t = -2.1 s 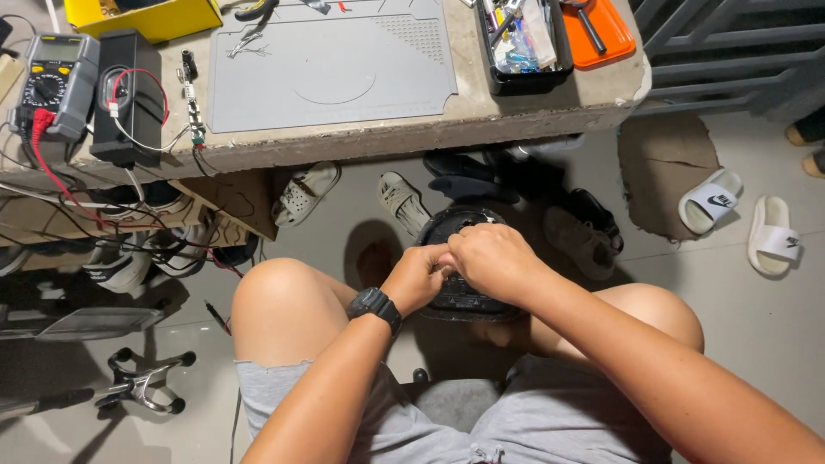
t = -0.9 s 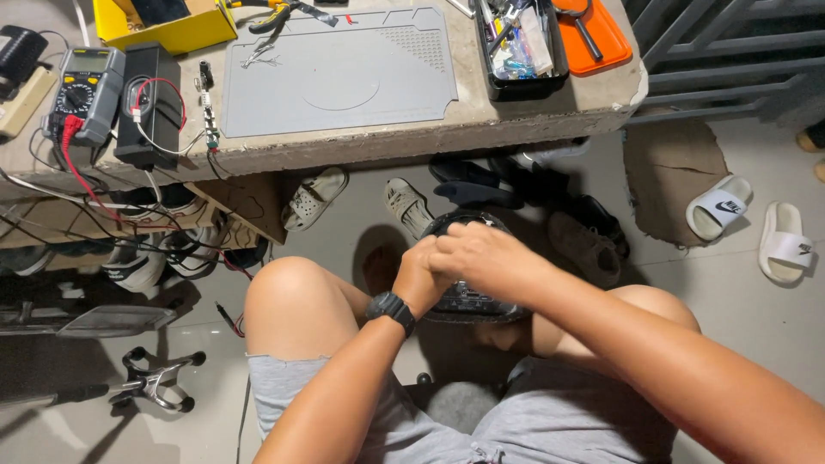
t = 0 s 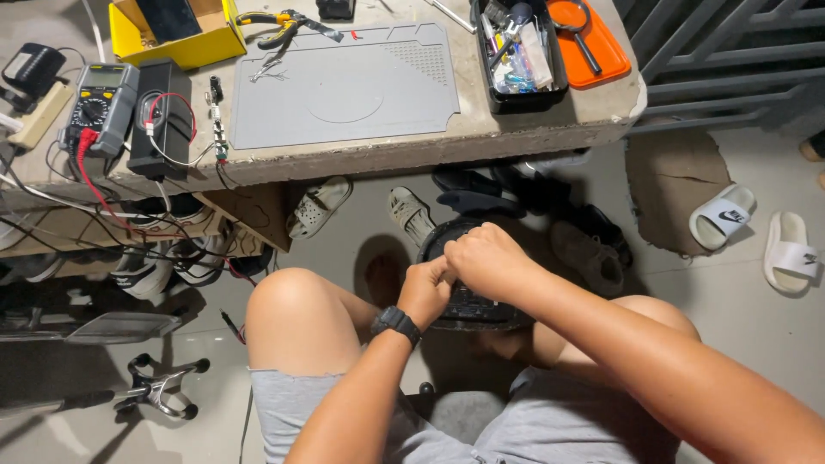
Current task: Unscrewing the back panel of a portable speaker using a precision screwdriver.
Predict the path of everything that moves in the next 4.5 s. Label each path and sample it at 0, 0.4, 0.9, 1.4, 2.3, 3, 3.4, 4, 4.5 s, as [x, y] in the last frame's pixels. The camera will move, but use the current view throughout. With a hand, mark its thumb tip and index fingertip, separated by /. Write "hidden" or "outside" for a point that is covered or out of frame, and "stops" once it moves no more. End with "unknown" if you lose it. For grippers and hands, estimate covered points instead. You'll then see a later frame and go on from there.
left hand: [456, 269]/[458, 279] [461, 272]/[463, 277] [457, 271]/[462, 274] [461, 272]/[455, 278] [454, 271]/[458, 274] [454, 271]/[459, 276] [456, 272]/[455, 267] stops

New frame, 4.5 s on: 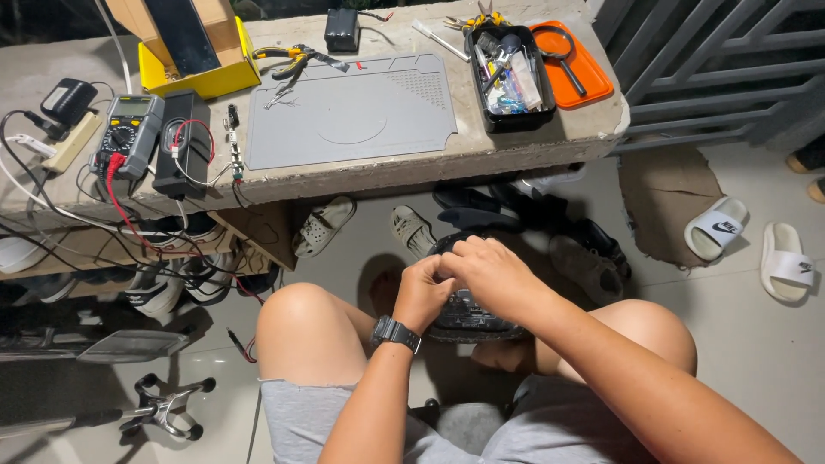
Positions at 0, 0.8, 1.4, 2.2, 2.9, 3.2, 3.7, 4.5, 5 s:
small black precision screwdriver: hidden hidden hidden [454, 270] [443, 264] [450, 265] [470, 248] [507, 218] [516, 207]
left hand: [460, 280]/[451, 278] [462, 276]/[457, 272] [459, 279]/[462, 277] [449, 291]/[451, 279] [451, 289]/[449, 286] [451, 289]/[450, 286] [450, 289]/[448, 285] [449, 240]/[445, 243] [429, 74]/[431, 74]
right hand: [454, 282]/[457, 276] [457, 275]/[460, 262] [459, 270]/[461, 266] [465, 268]/[461, 266] [450, 266]/[440, 253] [455, 264]/[445, 247] [453, 264]/[440, 250] [502, 224]/[498, 204] [511, 209]/[505, 195]

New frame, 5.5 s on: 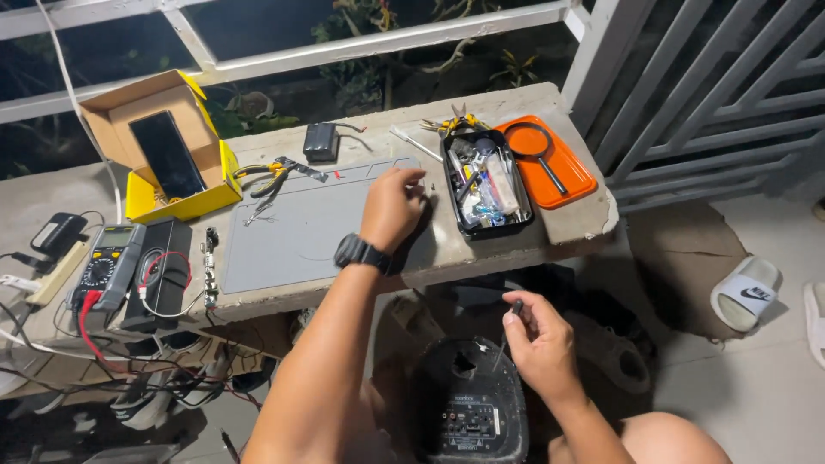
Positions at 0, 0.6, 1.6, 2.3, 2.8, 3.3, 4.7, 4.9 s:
small black precision screwdriver: [512, 316] [466, 373] [435, 407] [421, 416] hidden hidden hidden [426, 421]
left hand: [415, 192]/[425, 176] [417, 369]/[420, 358] [417, 437]/[403, 404] [426, 434]/[422, 407] [434, 415]/[442, 413] [433, 414]/[440, 421] [433, 419]/[442, 435] [437, 418]/[434, 421]
right hand: [510, 315]/[504, 301] [470, 381]/[463, 362] [436, 406]/[423, 399] [424, 417]/[411, 410] [422, 419]/[418, 412] [418, 408]/[453, 420] [419, 421]/[441, 427] [422, 425]/[438, 423]

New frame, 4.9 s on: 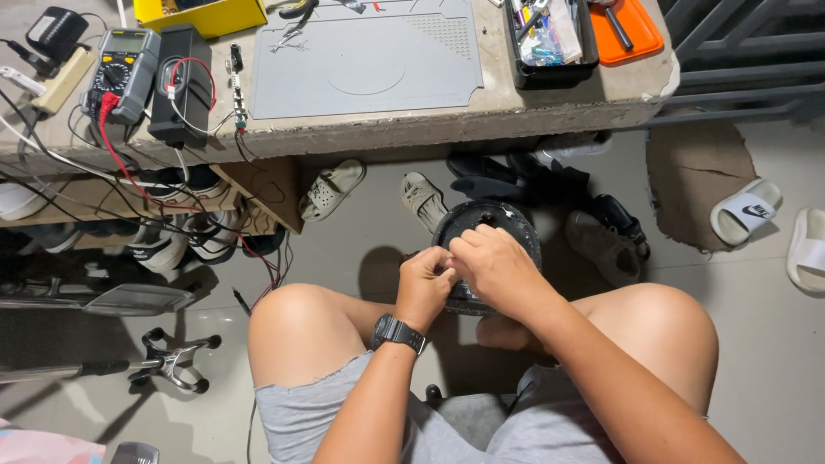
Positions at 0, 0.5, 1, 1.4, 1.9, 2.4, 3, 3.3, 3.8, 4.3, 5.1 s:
small black precision screwdriver: [449, 263] [454, 255] hidden hidden hidden hidden hidden [439, 262] [438, 251] [472, 234] [539, 199]
left hand: [456, 266]/[454, 268] [450, 262]/[462, 261] [455, 268]/[449, 265] [453, 267]/[464, 268] [451, 263]/[452, 265] [452, 266]/[454, 266] [450, 268]/[449, 268] [453, 272]/[445, 258] [442, 283]/[444, 271] [442, 276]/[444, 270] [448, 123]/[454, 116]
right hand: [449, 260]/[463, 261] [445, 260]/[472, 262] [454, 262]/[462, 263] [448, 252]/[471, 258] [457, 256]/[455, 261] [450, 253]/[440, 254] [450, 260]/[439, 259] [452, 256]/[437, 253] [454, 252]/[436, 243] [449, 257]/[434, 248] [549, 196]/[548, 170]

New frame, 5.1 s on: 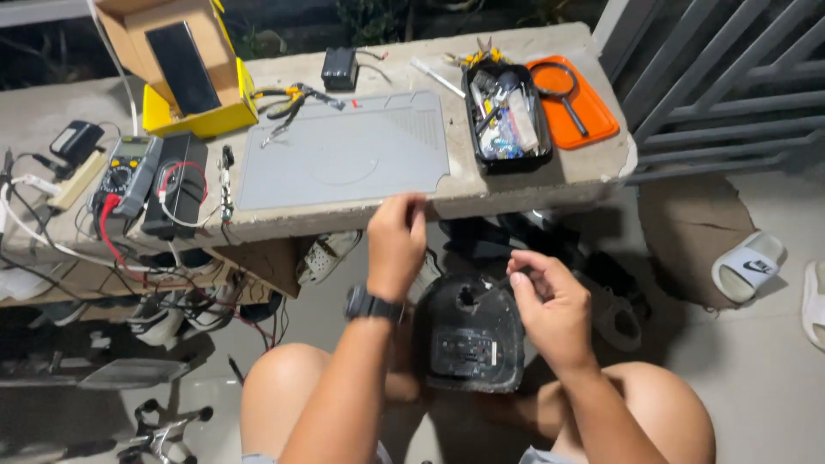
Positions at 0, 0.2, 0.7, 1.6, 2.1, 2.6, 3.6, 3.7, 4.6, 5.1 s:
small black precision screwdriver: [507, 280] [506, 276] [521, 268] [451, 338] [444, 346] [438, 362] hidden hidden hidden [450, 353]
left hand: [420, 207]/[425, 201] [443, 136]/[444, 134] [428, 164]/[430, 152] [404, 370]/[407, 358] [408, 372]/[406, 362] [443, 369]/[453, 347] [456, 360]/[457, 368] [455, 360]/[451, 367] [452, 368]/[461, 376] [459, 365]/[442, 364]
right hand: [517, 276]/[513, 253] [513, 273]/[509, 256] [524, 269]/[519, 253] [451, 340]/[438, 334] [445, 348]/[433, 340] [448, 360]/[436, 353] [445, 354]/[462, 363] [448, 357]/[462, 366] [442, 356]/[463, 368] [438, 372]/[461, 367]

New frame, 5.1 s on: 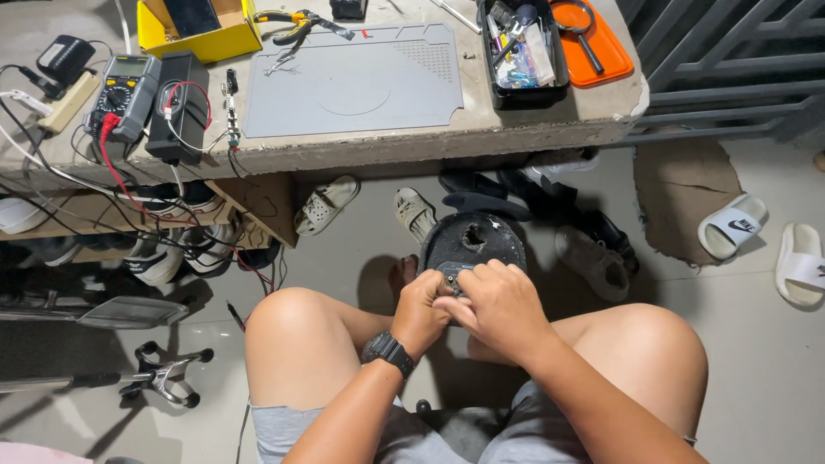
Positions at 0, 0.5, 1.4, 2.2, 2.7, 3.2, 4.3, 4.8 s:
left hand: [462, 301]/[446, 299] [461, 302]/[451, 303] [464, 296]/[449, 298] [467, 295]/[444, 296] [458, 299]/[463, 295] [463, 299]/[457, 285] [453, 293]/[443, 294] [447, 300]/[446, 294]
right hand: [445, 300]/[466, 297] [454, 292]/[463, 297] [452, 283]/[461, 294] [453, 297]/[457, 295] [456, 286]/[463, 293] [453, 283]/[466, 285] [450, 295]/[447, 286] [449, 296]/[446, 280]

